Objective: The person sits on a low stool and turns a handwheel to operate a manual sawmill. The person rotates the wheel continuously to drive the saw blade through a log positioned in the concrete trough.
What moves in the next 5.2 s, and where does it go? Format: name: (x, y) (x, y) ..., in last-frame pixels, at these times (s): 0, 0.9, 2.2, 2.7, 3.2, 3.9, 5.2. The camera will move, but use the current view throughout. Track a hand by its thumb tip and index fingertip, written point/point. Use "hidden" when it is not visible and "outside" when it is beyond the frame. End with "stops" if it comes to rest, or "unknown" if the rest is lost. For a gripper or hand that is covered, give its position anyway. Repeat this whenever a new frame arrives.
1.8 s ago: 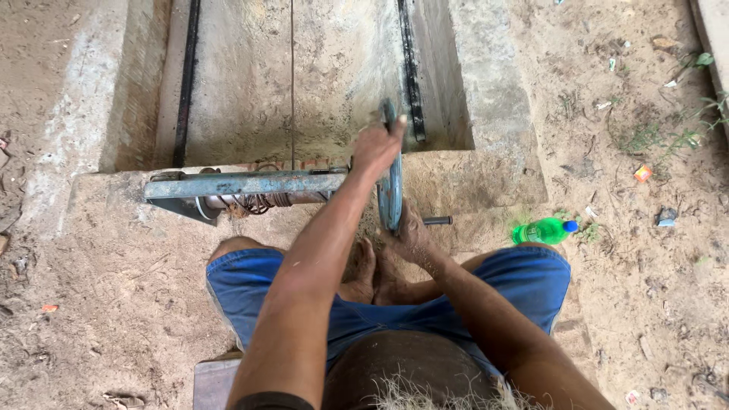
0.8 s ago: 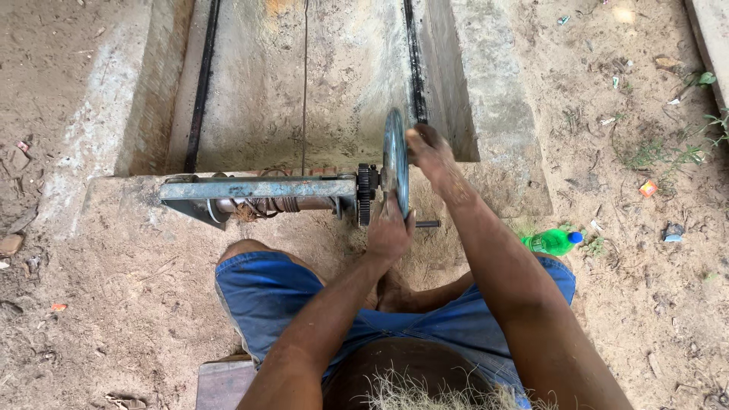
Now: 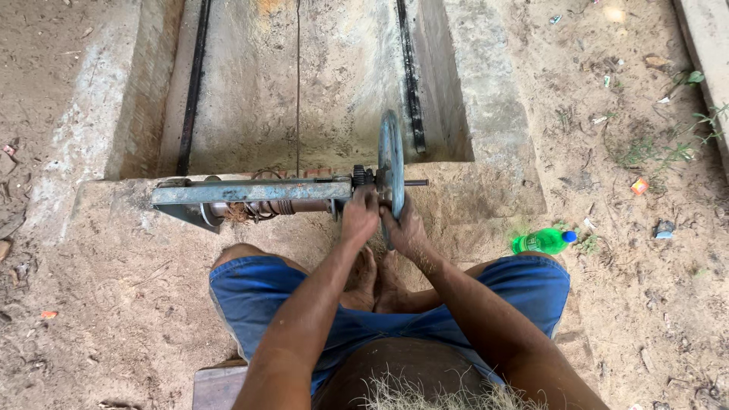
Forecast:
left hand: (374, 201)/(373, 190) (408, 171)/(384, 157) (381, 174)/(371, 163) (409, 158)/(393, 151) (410, 213)/(390, 195) (371, 207)/(370, 210) (410, 220)/(390, 197)
right hand: (387, 208)/(400, 192) (412, 216)/(407, 207) (390, 208)/(400, 193) (395, 247)/(399, 220) (407, 142)/(416, 125) (390, 202)/(393, 202) (380, 148)/(389, 146)

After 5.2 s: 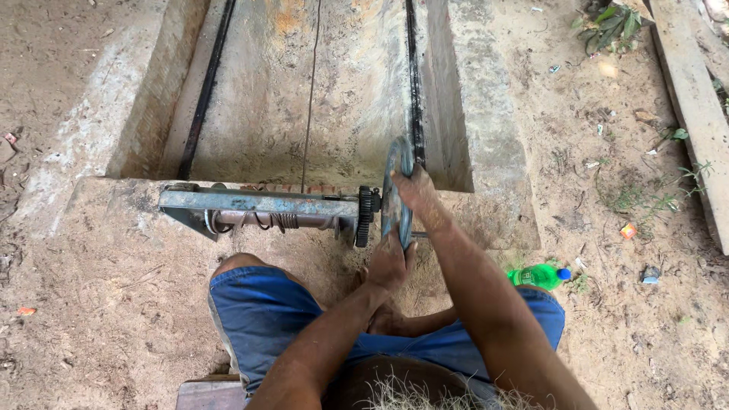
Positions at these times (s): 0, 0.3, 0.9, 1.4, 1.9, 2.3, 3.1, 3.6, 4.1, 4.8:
left hand: (416, 245)/(396, 220) (402, 249)/(397, 239) (414, 167)/(398, 165) (417, 206)/(395, 189) (414, 226)/(403, 217) (410, 251)/(395, 230) (439, 154)/(430, 180) (442, 179)/(435, 199) (425, 228)/(406, 204) (414, 243)/(402, 232)
right hand: (390, 172)/(398, 171) (396, 190)/(408, 184) (394, 243)/(404, 232) (391, 268)/(392, 260) (402, 160)/(410, 159) (394, 190)/(401, 183) (400, 231)/(426, 206) (414, 245)/(418, 224) (432, 164)/(428, 168) (399, 194)/(403, 183)

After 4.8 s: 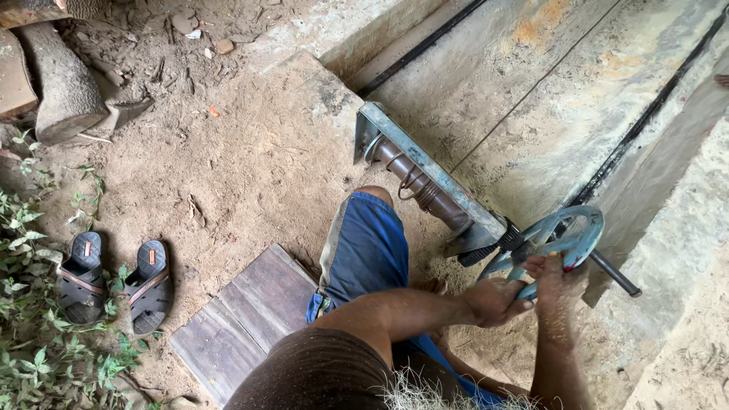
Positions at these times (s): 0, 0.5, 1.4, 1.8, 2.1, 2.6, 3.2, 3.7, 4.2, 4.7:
blue metal handwheel: (542, 254) (537, 259) (538, 253) (537, 249) (543, 248) (570, 266) (537, 246) (540, 247) (547, 248) (536, 252)
left hand: (534, 305)/(522, 285) (556, 253)/(539, 253) (575, 265)/(554, 258) (563, 270)/(560, 237) (558, 281)/(554, 243) (555, 303)/(551, 267) (533, 307)/(531, 268) (557, 239)/(551, 227) (574, 266)/(557, 253) (517, 301)/(514, 272)
right hand: (555, 255)/(564, 248) (536, 265)/(561, 265) (509, 285)/(529, 279) (485, 291)/(487, 289) (552, 305)/(548, 302) (582, 234)/(581, 229) (559, 234)/(568, 236) (523, 266)/(546, 264) (493, 274)/(501, 273) (547, 295)/(539, 296)

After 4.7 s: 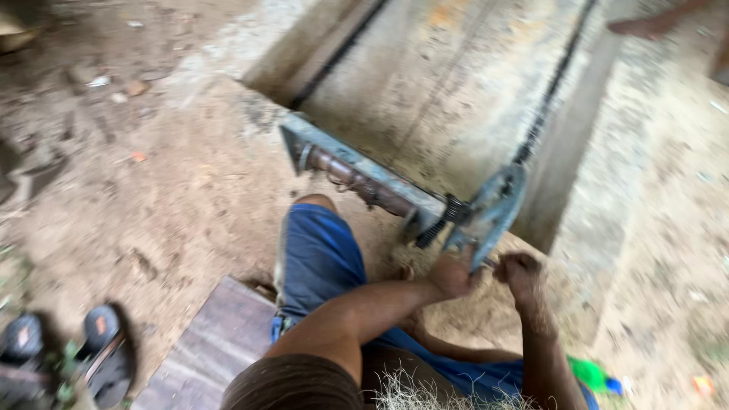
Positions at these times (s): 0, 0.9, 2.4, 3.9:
left hand: (481, 270)/(473, 243) (466, 286)/(464, 265) (511, 242)/(495, 211) (486, 212)/(479, 209)
right hand: (508, 257)/(502, 259) (495, 212)/(501, 210) (526, 251)/(518, 253) (484, 246)/(509, 236)

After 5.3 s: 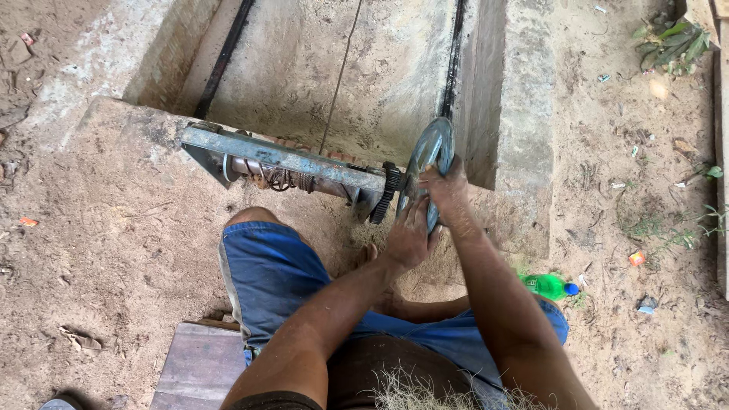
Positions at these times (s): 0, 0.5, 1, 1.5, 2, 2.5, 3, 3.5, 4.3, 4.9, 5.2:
left hand: (438, 227)/(423, 199) (433, 239)/(421, 206) (424, 177)/(414, 161) (450, 156)/(433, 168) (452, 180)/(436, 193) (439, 206)/(426, 181) (415, 246)/(405, 231) (395, 205)/(393, 202) (443, 192)/(422, 167) (437, 222)/(416, 189) (432, 234)/(417, 202)
right hand: (430, 169)/(441, 158) (430, 184)/(446, 169) (426, 197)/(443, 183) (425, 199)/(441, 181) (417, 215)/(434, 194) (465, 171)/(470, 165) (431, 157)/(441, 150) (428, 200)/(435, 193) (391, 246)/(390, 245) (449, 156)/(446, 157) (423, 161)/(431, 153)

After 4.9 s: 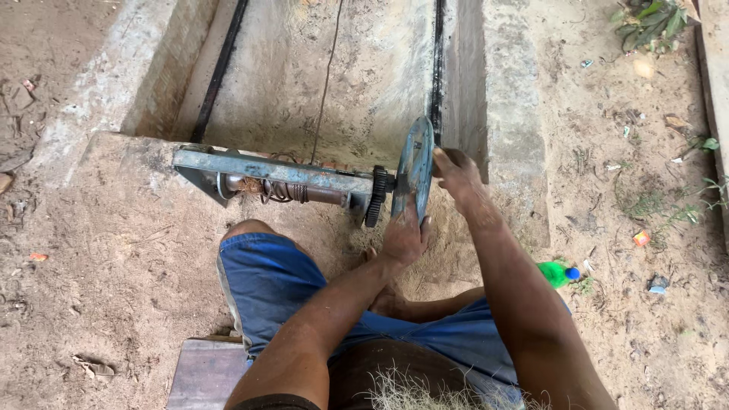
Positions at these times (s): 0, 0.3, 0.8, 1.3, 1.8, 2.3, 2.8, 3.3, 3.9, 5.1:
left hand: (432, 219)/(408, 188) (429, 231)/(412, 202) (399, 217)/(388, 203) (452, 148)/(434, 167) (445, 179)/(431, 190) (434, 200)/(413, 181) (432, 221)/(420, 196) (406, 189)/(404, 191) (447, 137)/(423, 141) (424, 222)/(405, 205)
right hand: (438, 153)/(436, 155) (415, 161)/(422, 152) (418, 185)/(424, 178) (413, 198)/(427, 182) (411, 232)/(425, 208) (447, 140)/(455, 138) (418, 148)/(431, 161) (429, 184)/(448, 183) (406, 239)/(434, 207) (417, 143)/(420, 146)

